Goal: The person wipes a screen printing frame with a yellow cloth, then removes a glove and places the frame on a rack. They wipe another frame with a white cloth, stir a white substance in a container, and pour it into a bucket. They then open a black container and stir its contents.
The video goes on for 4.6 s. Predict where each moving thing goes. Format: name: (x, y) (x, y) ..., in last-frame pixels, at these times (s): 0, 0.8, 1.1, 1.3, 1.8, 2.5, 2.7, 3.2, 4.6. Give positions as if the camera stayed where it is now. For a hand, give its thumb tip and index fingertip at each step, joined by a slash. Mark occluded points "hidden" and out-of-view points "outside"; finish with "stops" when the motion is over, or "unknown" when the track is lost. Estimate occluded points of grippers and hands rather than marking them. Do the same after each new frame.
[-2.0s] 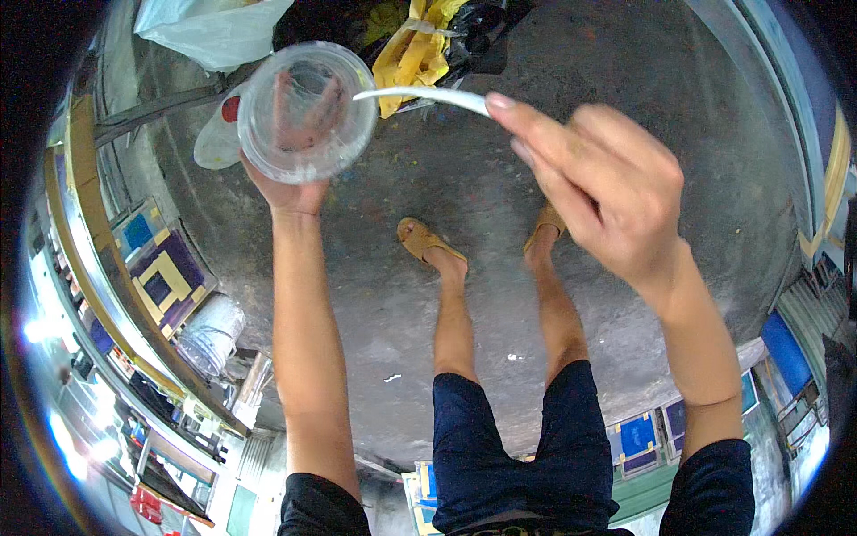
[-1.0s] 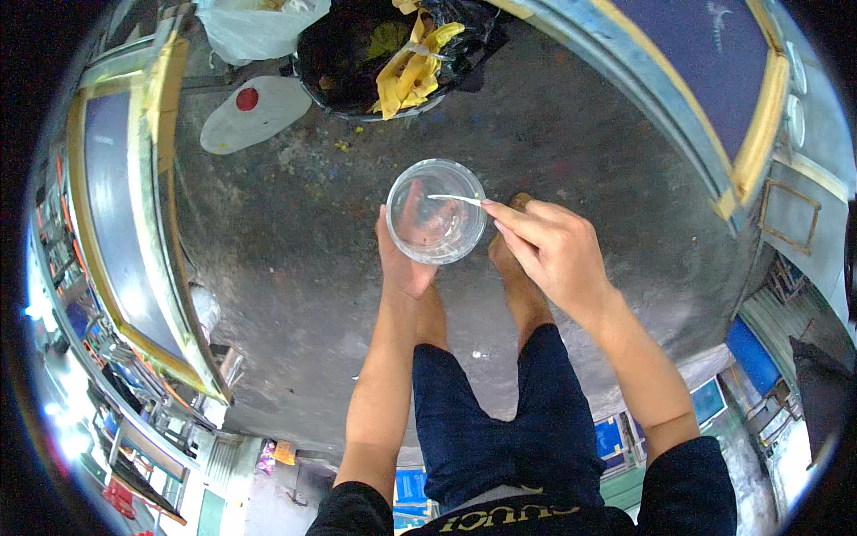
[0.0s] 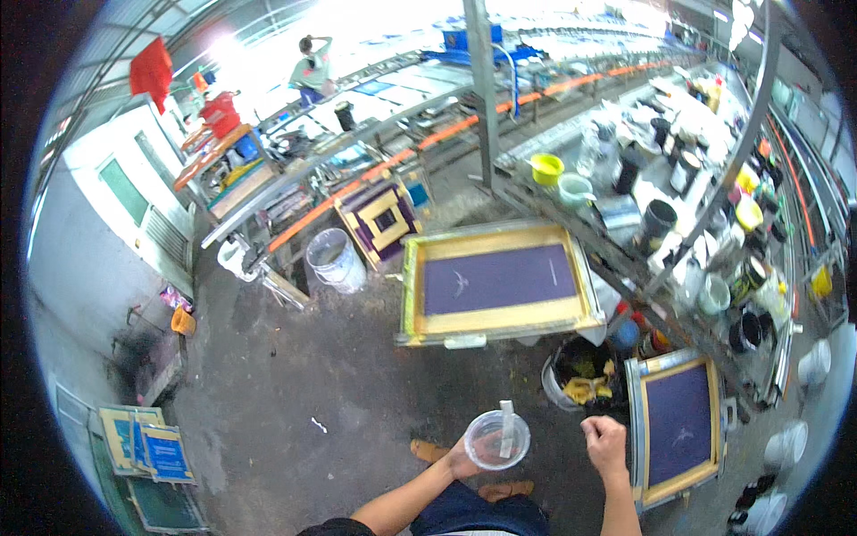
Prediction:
clear plastic cup: (497, 441) (281, 406) (250, 389) (228, 358) (205, 325) (194, 285) (218, 247) (303, 204) (511, 118)
white stirring stick: (506, 427) (279, 394) (247, 380) (225, 348) (203, 316) (197, 280) (223, 243) (308, 202) (515, 99)
left hand: (478, 425)/(509, 431) (269, 408)/(292, 394) (244, 391)/(265, 381) (237, 359)/(246, 351) (199, 331)/(214, 320) (189, 283)/(202, 281) (214, 245)/(230, 243) (299, 210)/(316, 205) (496, 113)/(523, 124)
right hand: (586, 424)/(586, 425) (360, 388)/(358, 381) (297, 376)/(304, 368) (278, 359)/(276, 346) (216, 330)/(213, 314) (255, 312)/(262, 312) (292, 334)/(303, 343) (354, 278)/(359, 282) (517, 111)/(519, 111)

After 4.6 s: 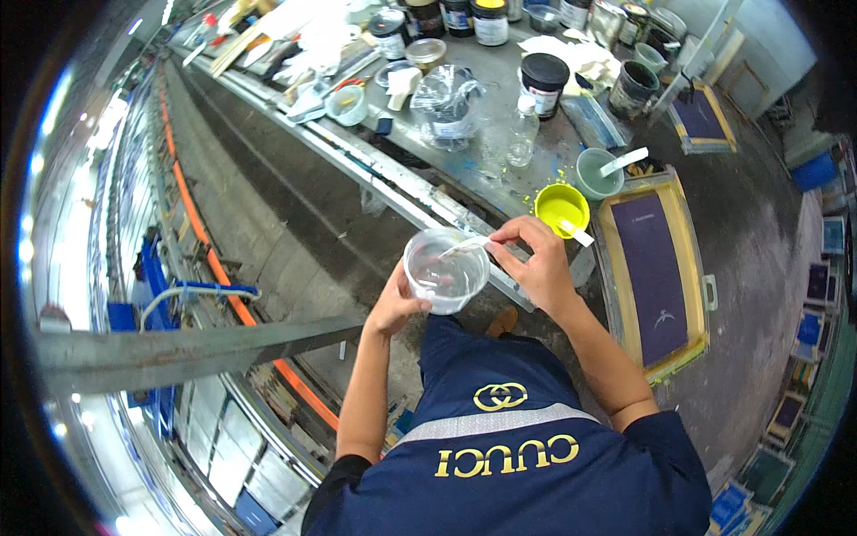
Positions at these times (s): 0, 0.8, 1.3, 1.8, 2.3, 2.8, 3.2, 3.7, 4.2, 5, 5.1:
clear plastic cup: (446, 269) (453, 176) stops
white stirring stick: (465, 247) (463, 185) (447, 165) stops
black jar of dark gray ink: (446, 110) (446, 110) (446, 110) (446, 110) (446, 110) (450, 108) (464, 122) (454, 117) (457, 118) (461, 121) (463, 123)
black screw lid: (446, 91) (446, 91) (446, 91) (446, 91) (446, 91) (443, 92) (460, 107) (452, 102) (455, 103) (441, 92) (441, 92)
clear plastic wrap: (445, 113) (445, 113) (445, 113) (441, 117) (436, 120) (424, 113) stops
left hand: (432, 305)/(426, 245) (390, 177)/(411, 146) (202, 107)/(207, 87) (435, 92)/(438, 69) (436, 107)/(438, 100) (435, 134)/(428, 89) (459, 141)/(449, 94) (446, 134)/(447, 93) (445, 139)/(444, 89) (461, 139)/(456, 93) (459, 140)/(457, 94)
right hand: (493, 245)/(500, 238) (487, 191)/(497, 188) (469, 123)/(472, 116) (475, 154)/(468, 143) (469, 102)/(469, 93) (453, 121)/(470, 75) (465, 142)/(505, 129) (481, 141)/(494, 144) (427, 91)/(460, 58) (443, 119)/(447, 74) (453, 121)/(436, 77)

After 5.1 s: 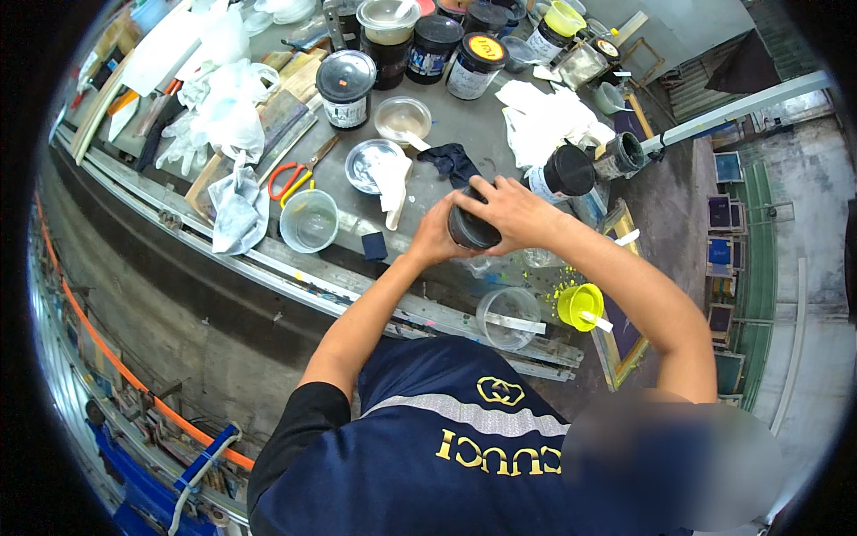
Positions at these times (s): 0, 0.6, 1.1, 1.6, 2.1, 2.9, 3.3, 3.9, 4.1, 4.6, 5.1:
black jar of dark gray ink: (470, 228) (470, 226) (464, 223) (459, 223) (465, 223) (460, 222) (458, 226) (478, 219) (477, 224) (452, 242) (457, 235)
black screw lid: (478, 220) (481, 217) (477, 215) (472, 214) (479, 213) (474, 215) (474, 217) (533, 157) (522, 156) (491, 190) (503, 188)
left hand: (475, 253)/(460, 191) (477, 254)/(465, 190) (474, 254)/(459, 192) (474, 253)/(460, 191) (473, 256)/(461, 192) (472, 255)/(459, 193) (468, 254)/(453, 191) (476, 255)/(467, 195) (472, 258)/(464, 199) (453, 274)/(436, 215) (462, 268)/(443, 214)
right hand: (490, 251)/(461, 192) (497, 248)/(453, 204) (474, 251)/(464, 185) (459, 252)/(463, 182) (458, 245)/(477, 176) (475, 253)/(466, 189) (476, 254)/(457, 188) (522, 194)/(529, 118) (498, 168)/(543, 134) (492, 188)/(529, 172) (534, 333)/(544, 330)

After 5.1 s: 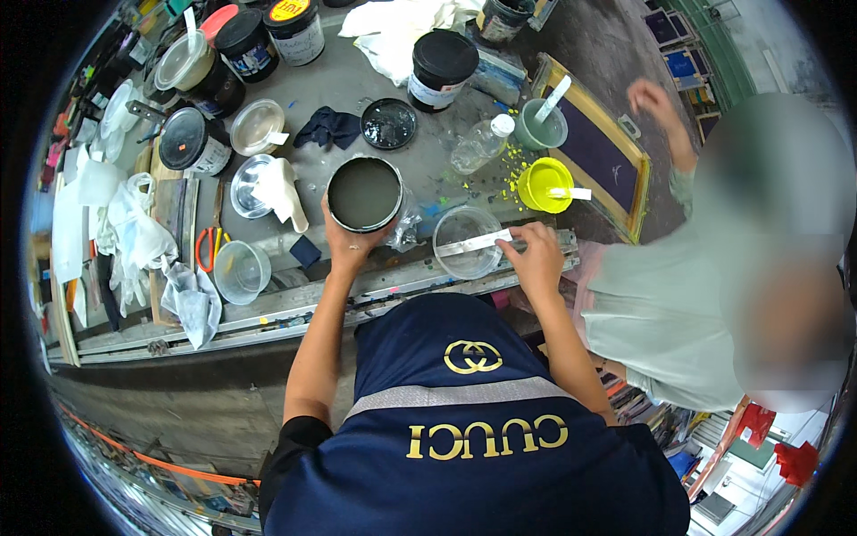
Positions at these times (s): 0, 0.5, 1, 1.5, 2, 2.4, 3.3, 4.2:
white stirring stick: (475, 243) (487, 220) (364, 190) (375, 182) (362, 163) (383, 167) (351, 176) (391, 181)
left hand: (394, 219)/(343, 183) (397, 220)/(345, 184) (399, 219)/(346, 179) (399, 219)/(344, 176) (401, 221)/(345, 175) (381, 246)/(316, 192) (405, 211)/(329, 187) (399, 215)/(352, 172)
right hand: (505, 242)/(514, 234) (531, 239)/(537, 231) (376, 180)/(383, 165) (387, 166)/(395, 154) (383, 156)/(388, 150) (395, 152)/(400, 145) (363, 160)/(371, 148) (397, 182)/(406, 174)

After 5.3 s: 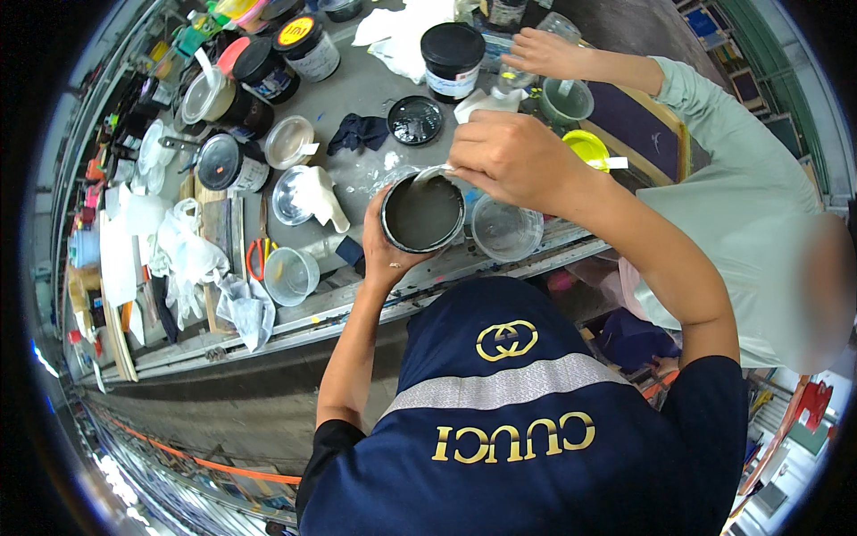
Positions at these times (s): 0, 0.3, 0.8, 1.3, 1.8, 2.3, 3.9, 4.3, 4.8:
white stirring stick: (430, 176) (434, 191) (414, 168) (416, 147) (411, 150) (417, 152) (487, 216) (502, 216) (502, 216)
black jar of dark gray ink: (423, 213) (425, 207) (407, 175) stops
left hand: (440, 242)/(390, 187) (445, 238)/(394, 184) (446, 202)/(389, 165) (415, 228)/(359, 206) (405, 240)/(381, 222) (494, 255)/(473, 202) (495, 272)/(454, 217) (481, 269)/(443, 209) (419, 307)/(389, 269)
right hand: (458, 172)/(468, 163) (450, 188)/(458, 181) (421, 166)/(429, 155) (423, 136)/(431, 128) (428, 136)/(433, 131) (460, 143)/(452, 133) (598, 134)/(584, 102) (561, 282)/(553, 273) (443, 342)/(440, 333)

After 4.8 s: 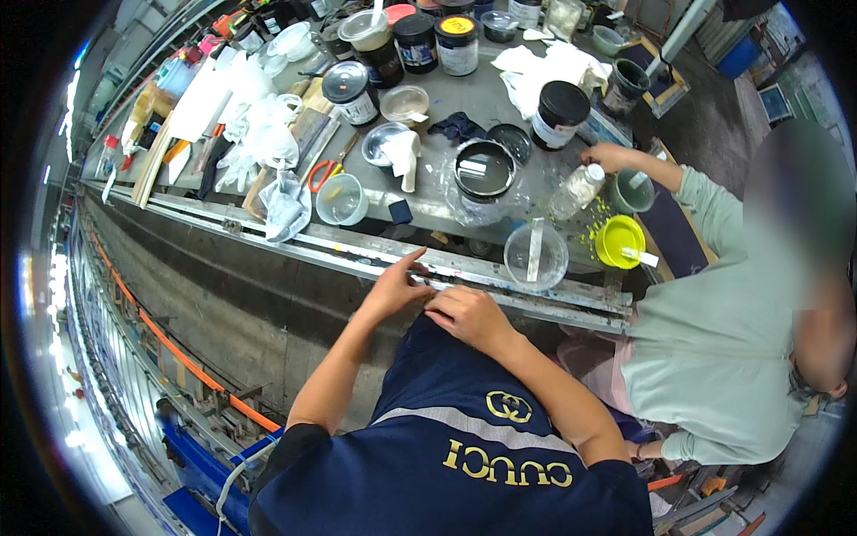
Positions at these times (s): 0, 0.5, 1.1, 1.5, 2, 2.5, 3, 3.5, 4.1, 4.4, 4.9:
glossy black lid with orange sticker: (344, 82) (344, 82) (341, 78) (325, 71) (289, 91) (296, 124) (266, 116) stops
long metal spatula with dark handle: (326, 46) (326, 46) (326, 46) (353, 65) (366, 73) (363, 76) (347, 64) (360, 99) (350, 102) (365, 91) (399, 127)
left hand: (428, 287)/(424, 243) (357, 114)/(323, 88) (365, 110)/(349, 83) (358, 118)/(345, 92) (331, 151)/(310, 126) (337, 181)/(325, 155) (376, 130)/(345, 99) (369, 125)/(359, 89) (367, 123)/(362, 89) (368, 124)/(362, 89) (376, 125)/(360, 91)
right hand: (434, 316)/(437, 308) (477, 339)/(497, 320) (331, 43)/(328, 24) (341, 53)/(340, 47) (362, 56)/(364, 51) (364, 64)/(366, 50) (352, 42)/(360, 32) (370, 104)/(364, 90) (365, 118)/(356, 95) (370, 103)/(374, 84) (407, 137)/(406, 145)

